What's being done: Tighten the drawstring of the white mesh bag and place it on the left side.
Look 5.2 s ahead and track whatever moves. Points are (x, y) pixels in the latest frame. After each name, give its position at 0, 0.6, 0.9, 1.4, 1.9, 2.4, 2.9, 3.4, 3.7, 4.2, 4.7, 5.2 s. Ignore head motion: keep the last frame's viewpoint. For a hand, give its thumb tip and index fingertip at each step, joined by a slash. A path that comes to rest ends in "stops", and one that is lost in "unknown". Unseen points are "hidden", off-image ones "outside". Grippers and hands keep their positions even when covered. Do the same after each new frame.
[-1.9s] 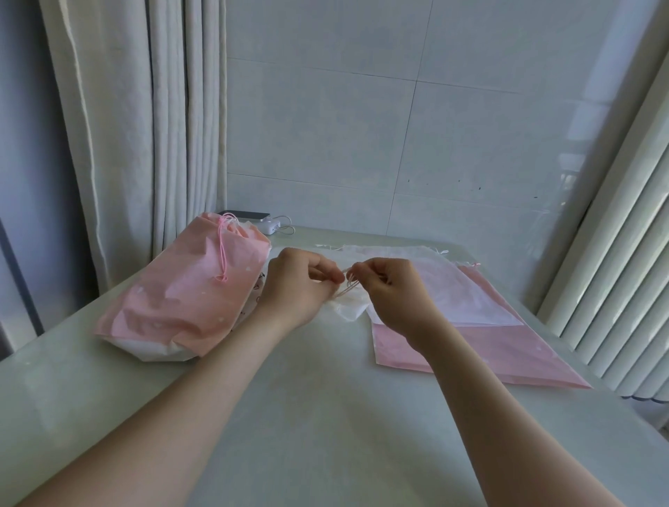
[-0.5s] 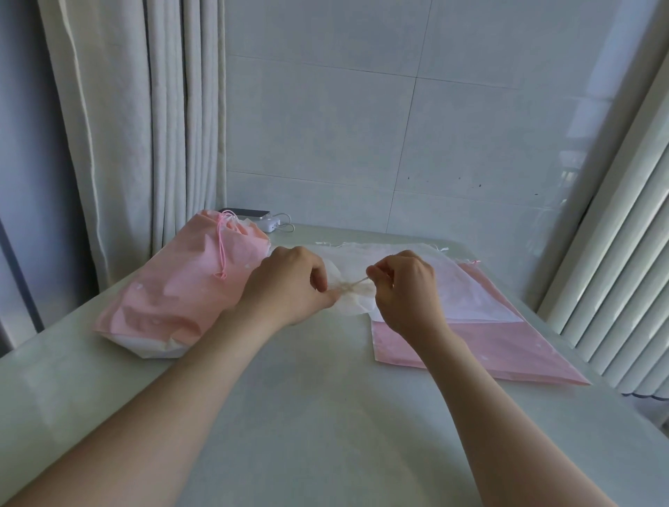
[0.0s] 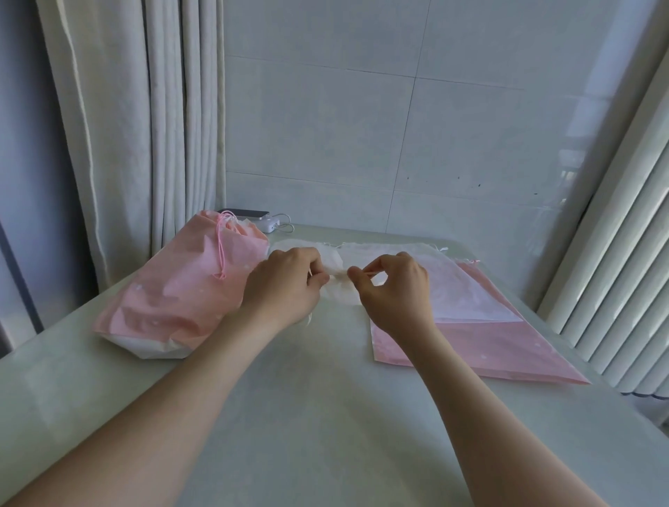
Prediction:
white mesh drawstring bag: (328, 270) (334, 291) (330, 309) (330, 310) (325, 313) (333, 308) (332, 314) (341, 298) (330, 268) (330, 263) (342, 303) (340, 308)
left hand: (326, 271)/(320, 278) (334, 254)/(337, 266) (331, 243)/(319, 262) (330, 263)/(338, 276) (332, 265)/(341, 277) (333, 265)/(338, 275) (337, 275)/(340, 280) (336, 284)/(338, 293) (351, 308)/(352, 315) (357, 290)/(362, 303) (347, 268)/(354, 281) (348, 295)/(345, 291)
right hand: (352, 268)/(362, 278) (355, 280)/(360, 289) (334, 291)/(343, 303) (357, 264)/(352, 275) (343, 310)/(337, 300) (359, 274)/(350, 284) (357, 270)/(359, 280) (376, 278)/(365, 270) (407, 243)/(400, 228) (395, 265)/(375, 258) (345, 279)/(348, 270) (366, 286)/(351, 294)

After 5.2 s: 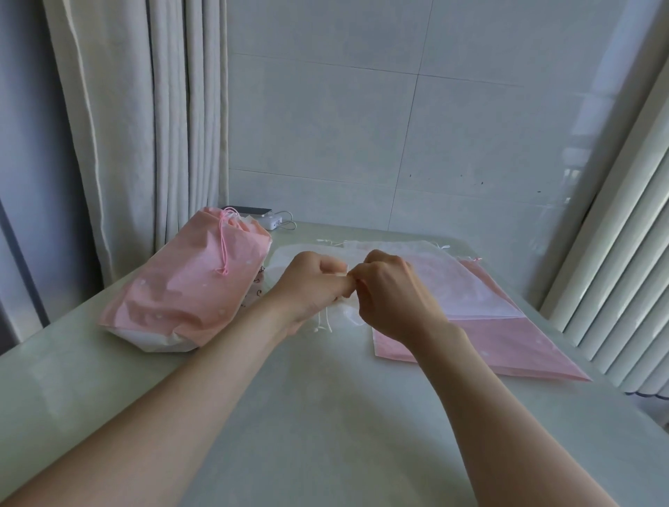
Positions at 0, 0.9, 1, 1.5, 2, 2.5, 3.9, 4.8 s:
white mesh drawstring bag: (341, 303) (349, 295) (339, 286) (336, 284) (335, 285) (331, 284) (347, 234) (177, 281)
left hand: (349, 291)/(346, 287) (345, 263)/(340, 274) (329, 247)/(343, 262) (310, 214)/(301, 235) (321, 254)/(316, 269) (309, 269)/(305, 257) (308, 193)/(307, 195) (278, 248)/(253, 222)
right hand: (366, 282)/(352, 290) (357, 270)/(353, 275) (362, 269)/(358, 274) (364, 266)/(360, 270) (379, 284)/(369, 288) (395, 282)/(387, 284) (420, 233)/(446, 203) (293, 292)/(282, 265)

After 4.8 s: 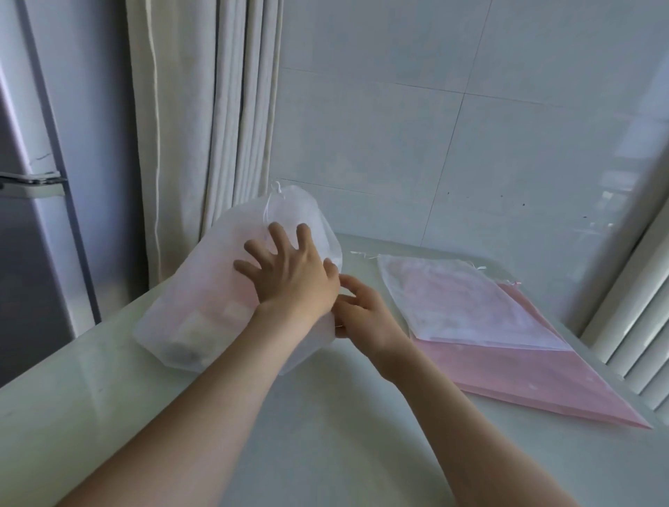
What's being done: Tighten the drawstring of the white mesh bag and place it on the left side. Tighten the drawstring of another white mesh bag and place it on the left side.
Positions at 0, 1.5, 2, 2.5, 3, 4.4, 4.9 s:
flat white mesh drawstring bag: (460, 305) (415, 231) (406, 277) (408, 272) (398, 265) (436, 285) (428, 292)
left hand: (324, 261)/(300, 234) (381, 262)/(320, 206) (352, 285)/(387, 248) (378, 285)/(390, 227) (370, 275)/(373, 251) (311, 258)/(329, 268) (334, 245)/(338, 258)
right hand: (337, 305)/(327, 277) (496, 297)/(499, 279) (475, 314)/(480, 276) (383, 291)/(390, 251) (449, 307)/(410, 280) (509, 305)/(536, 314) (494, 337)/(488, 323)

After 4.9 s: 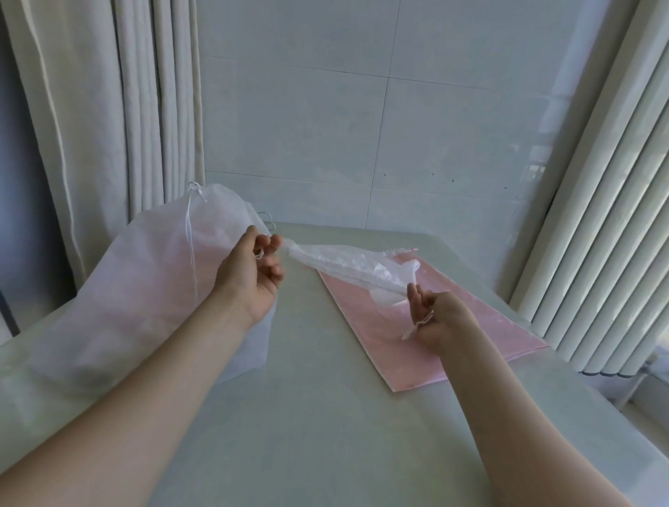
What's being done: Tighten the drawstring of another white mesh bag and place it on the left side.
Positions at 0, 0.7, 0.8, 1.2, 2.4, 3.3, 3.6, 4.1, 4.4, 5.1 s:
flat white mesh drawstring bag: (353, 267) (354, 272) (354, 274) (350, 274) (355, 279) (367, 277) (347, 270) (361, 287) (355, 285) (334, 277)
left hand: (261, 232)/(262, 243) (295, 247)/(290, 266) (307, 263)/(292, 288) (294, 264)/(284, 279) (350, 320)/(323, 302) (326, 274)/(338, 256) (360, 302)/(369, 262) (353, 308)/(355, 291) (358, 302)/(364, 262) (368, 300)/(371, 324)
right hand: (420, 302)/(415, 290) (425, 292)/(416, 271) (420, 294)/(419, 269) (395, 276)/(396, 272) (384, 331)/(396, 322) (414, 297)/(419, 306) (393, 280)/(383, 276) (416, 254)/(419, 238) (375, 267)/(380, 238) (373, 267)/(358, 238)

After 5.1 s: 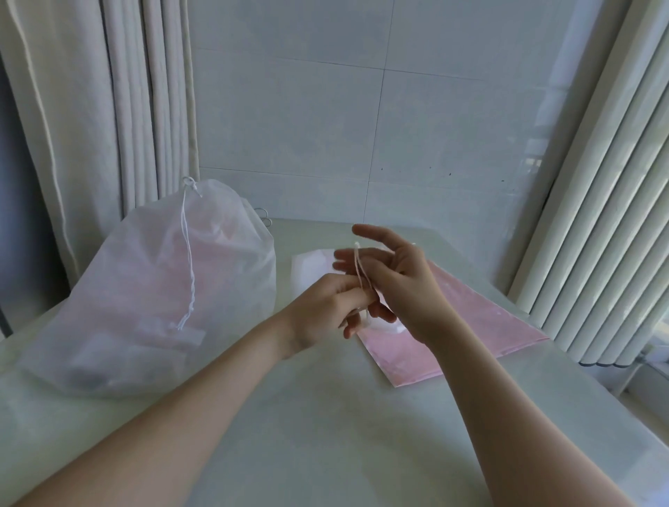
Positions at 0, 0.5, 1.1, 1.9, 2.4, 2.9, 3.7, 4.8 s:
flat white mesh drawstring bag: (332, 272) (352, 273) (351, 275) (341, 277) (350, 270) (344, 277) (348, 275) (344, 266)
left hand: (367, 295)/(371, 319) (342, 271)/(352, 287) (344, 268)/(356, 286) (326, 273)/(330, 281) (324, 272)/(340, 266) (313, 234)/(339, 255) (334, 281)/(322, 291) (317, 257)/(315, 270)
right hand: (372, 261)/(356, 232) (371, 266)/(359, 254) (361, 277)/(362, 260) (347, 289)/(342, 295) (352, 269)/(342, 284) (365, 266)/(356, 271) (379, 266)/(373, 275) (372, 267)/(376, 275)

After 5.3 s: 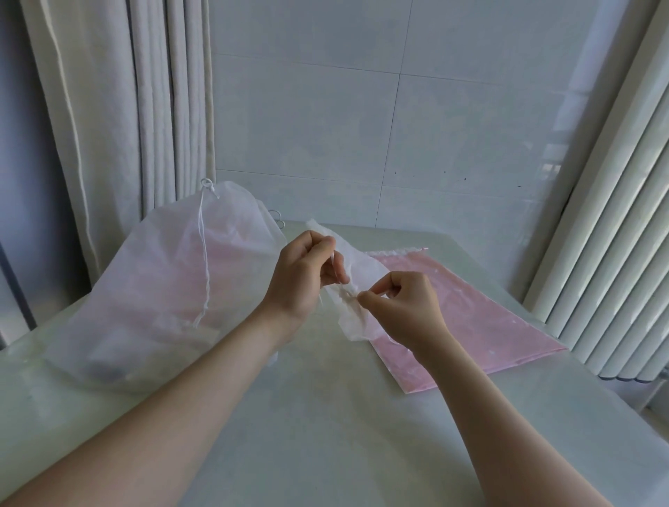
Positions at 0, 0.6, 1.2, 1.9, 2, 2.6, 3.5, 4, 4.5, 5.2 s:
flat white mesh drawstring bag: (358, 280) (356, 290) (354, 305) (359, 294) (362, 292) (371, 289) (353, 274) (355, 273) (359, 276) (359, 286)
left hand: (326, 243)/(330, 261) (340, 256)/(343, 273) (348, 267)/(345, 284) (349, 284)/(347, 296) (351, 290)/(347, 302) (369, 300)/(371, 313) (356, 283)/(363, 295) (351, 300)/(355, 309) (344, 285)/(349, 281) (340, 265)/(345, 287)
right hand: (367, 298)/(371, 303) (365, 283)/(362, 273) (358, 276)/(359, 284) (380, 281)/(378, 279) (391, 280)/(384, 271) (439, 238)/(422, 228) (352, 294)/(356, 282) (364, 289)/(353, 290) (358, 282)/(354, 289) (371, 274)/(366, 283)

